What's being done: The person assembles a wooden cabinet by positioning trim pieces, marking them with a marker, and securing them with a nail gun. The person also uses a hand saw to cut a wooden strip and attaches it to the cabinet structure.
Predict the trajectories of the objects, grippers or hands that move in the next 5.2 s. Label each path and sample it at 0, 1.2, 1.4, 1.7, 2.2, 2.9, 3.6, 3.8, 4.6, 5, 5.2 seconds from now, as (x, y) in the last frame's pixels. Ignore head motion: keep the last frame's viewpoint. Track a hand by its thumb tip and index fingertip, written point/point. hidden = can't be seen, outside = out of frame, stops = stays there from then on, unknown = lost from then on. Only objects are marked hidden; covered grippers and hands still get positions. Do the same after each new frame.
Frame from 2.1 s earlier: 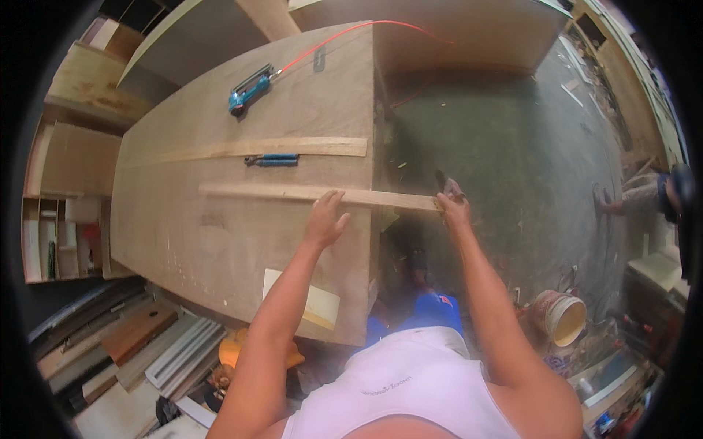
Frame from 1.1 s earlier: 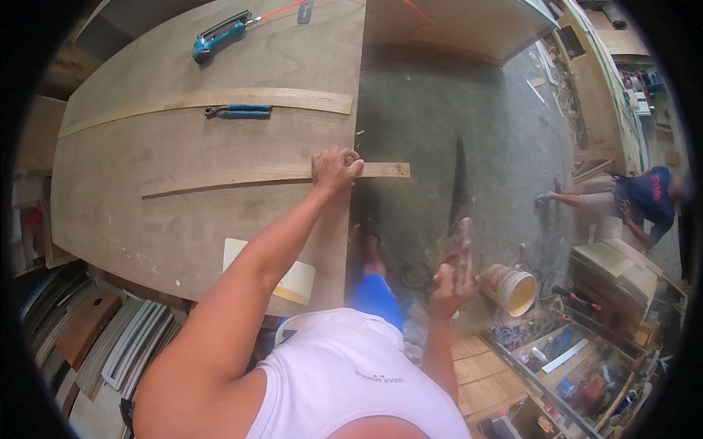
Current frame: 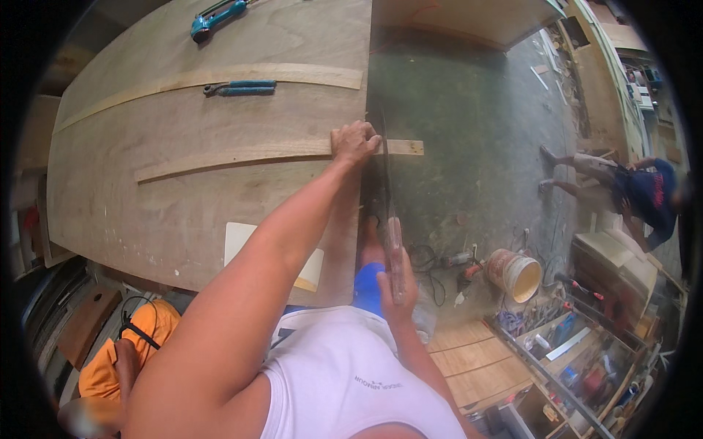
hand saw: (392, 211) (390, 218) (393, 169) (390, 163) (389, 186) (389, 216) (389, 222) (393, 166) (386, 203) (385, 225) (390, 150)
left hand: (378, 139)/(371, 138) (380, 141)/(372, 142) (379, 144)/(373, 140) (373, 157)/(373, 139) stops
right hand: (382, 272)/(403, 247) (381, 267)/(400, 242) (386, 225)/(403, 201) (381, 215)/(400, 191) (380, 243)/(398, 219) (375, 278)/(397, 256) (376, 274)/(397, 251) (379, 228)/(398, 205) (378, 254)/(395, 228) (374, 264)/(393, 238) (377, 206)/(396, 184)

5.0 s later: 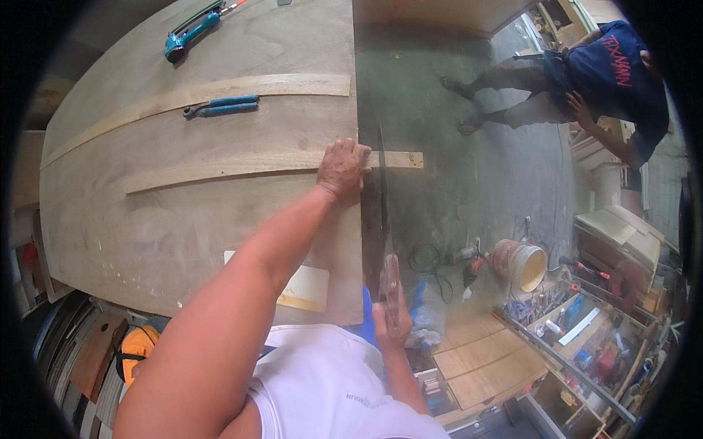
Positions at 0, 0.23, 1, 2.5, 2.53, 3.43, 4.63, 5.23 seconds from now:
hand saw: (389, 239) (386, 158) (385, 195) (386, 226) (389, 241) (387, 192) (383, 162) (386, 212)
right hand: (381, 281)/(399, 253) (379, 219)/(397, 193) (376, 256)/(394, 227) (379, 282)/(398, 252) (380, 291)/(400, 259) (383, 259)/(400, 230) (380, 224)/(394, 199) (383, 271)/(401, 240)

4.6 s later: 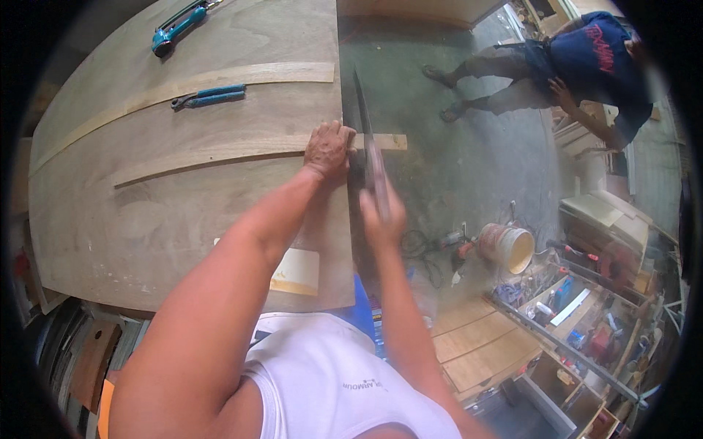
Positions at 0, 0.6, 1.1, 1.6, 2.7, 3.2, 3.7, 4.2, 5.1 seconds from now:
narrow wooden strip: (259, 147) (255, 150) (255, 151) (258, 149) (260, 149) (259, 154) (258, 155) (256, 156) (237, 161)
hand saw: (370, 145) (375, 192) (371, 162) (370, 136) (371, 140) (372, 124) (372, 124) (377, 162) (372, 159)
right hand: (369, 205)/(381, 180) (374, 249)/(390, 218) (371, 223)/(384, 196) (373, 191)/(384, 168) (375, 194)/(385, 173) (376, 173)/(385, 152) (378, 171)/(382, 152) (381, 216)/(390, 190) (380, 196)/(385, 174)

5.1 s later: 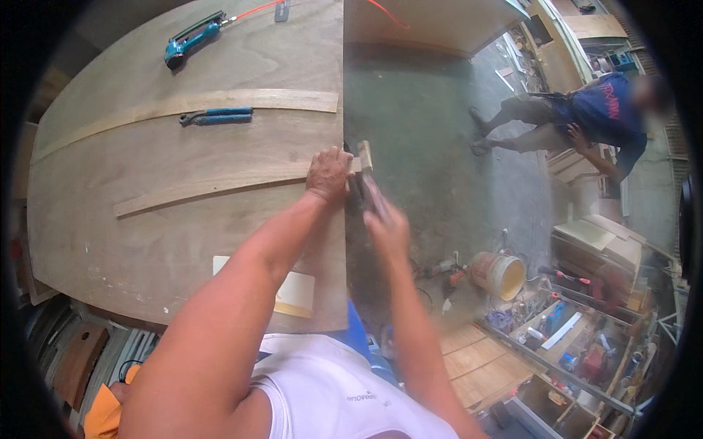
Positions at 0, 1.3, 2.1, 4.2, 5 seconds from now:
narrow wooden strip: (239, 180) (272, 159) (229, 188) hidden outside
hand saw: (367, 187) (489, 342) (554, 290) outside outside
left hand: (351, 174)/(351, 159) (324, 151)/(313, 142) (319, 181)/(317, 163) unknown
right hand: (373, 222)/(379, 202) (444, 330)/(450, 325) (500, 302)/(502, 296) outside outside

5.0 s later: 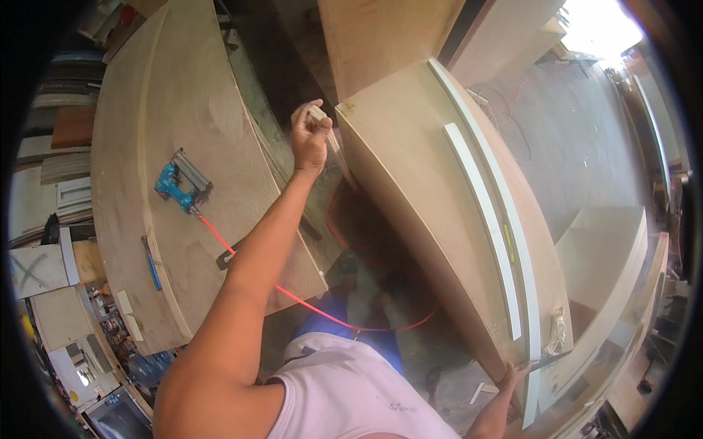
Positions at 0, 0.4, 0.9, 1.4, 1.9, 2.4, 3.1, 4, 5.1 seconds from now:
narrow wooden strip: (334, 145) (325, 119) (338, 125) (340, 126) (344, 126) (344, 125) (332, 133) hidden hidden
hand saw: (542, 363) (538, 365) (527, 364) (569, 353) stops
short white trim strip: (491, 225) (491, 225) (491, 225) (491, 225) (491, 225) (496, 216) (385, 175) (382, 177) (396, 197)
long white trim strip: (514, 219) (514, 219) (514, 219) (514, 219) (514, 219) (514, 219) (514, 219) (480, 214) (476, 203)
left hand: (330, 119)/(321, 104) (333, 113)/(322, 102) (343, 127)/(337, 113) (338, 132)/(338, 116) (341, 132)/(339, 118) (340, 132)/(341, 116) (331, 133)/(333, 120) (334, 112)/(334, 110) (329, 109)/(328, 112)
right hand: (510, 363)/(529, 360) (510, 365)/(524, 368) (486, 371)/(502, 370) (457, 357)/(467, 353) (449, 346)/(456, 339) (488, 226)/(503, 217) (383, 191)/(391, 166) (379, 191)/(392, 167) (414, 248)/(418, 233)

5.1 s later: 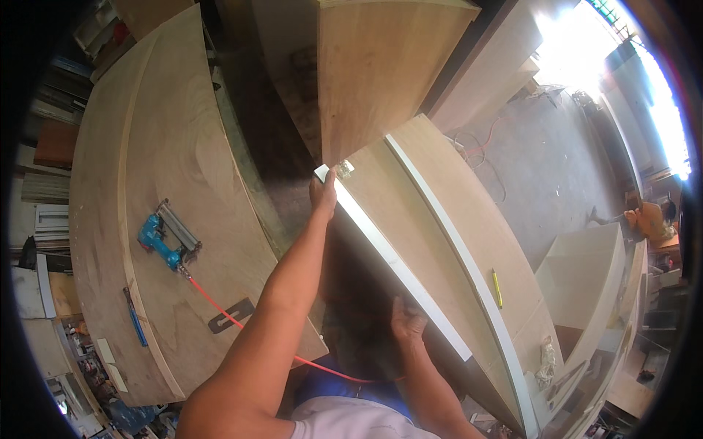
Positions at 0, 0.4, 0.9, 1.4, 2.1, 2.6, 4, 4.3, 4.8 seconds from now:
narrow wooden strip: hidden hidden hidden (336, 181) (334, 182) (319, 206) (304, 228) stops
short white trim strip: (393, 261) (388, 259) (392, 260) (507, 235) (510, 250) stops
blue nail gun: (168, 236) (168, 236) (168, 236) (168, 236) (168, 236) (168, 236) (415, 250) (459, 259) (480, 245)
orange air hose: (305, 362) (305, 362) (305, 362) (305, 362) (305, 362) (299, 366) (457, 359) (501, 354) (496, 332)
left hand: (332, 170)/(330, 171) (332, 169)/(323, 170) (329, 167)/(330, 168) (336, 193)/(334, 175) (336, 190)/(334, 172) (309, 194)/(300, 171) (433, 287)/(417, 286) (449, 315)/(440, 293) (276, 245)/(264, 219)
right hand: (410, 309)/(413, 295) (422, 298)/(417, 292) (428, 294)/(419, 289) (519, 295)/(506, 285) (493, 304)/(484, 303) (338, 383)/(341, 376) (434, 288)/(441, 277) (452, 282)/(454, 280) (459, 268)/(470, 253)

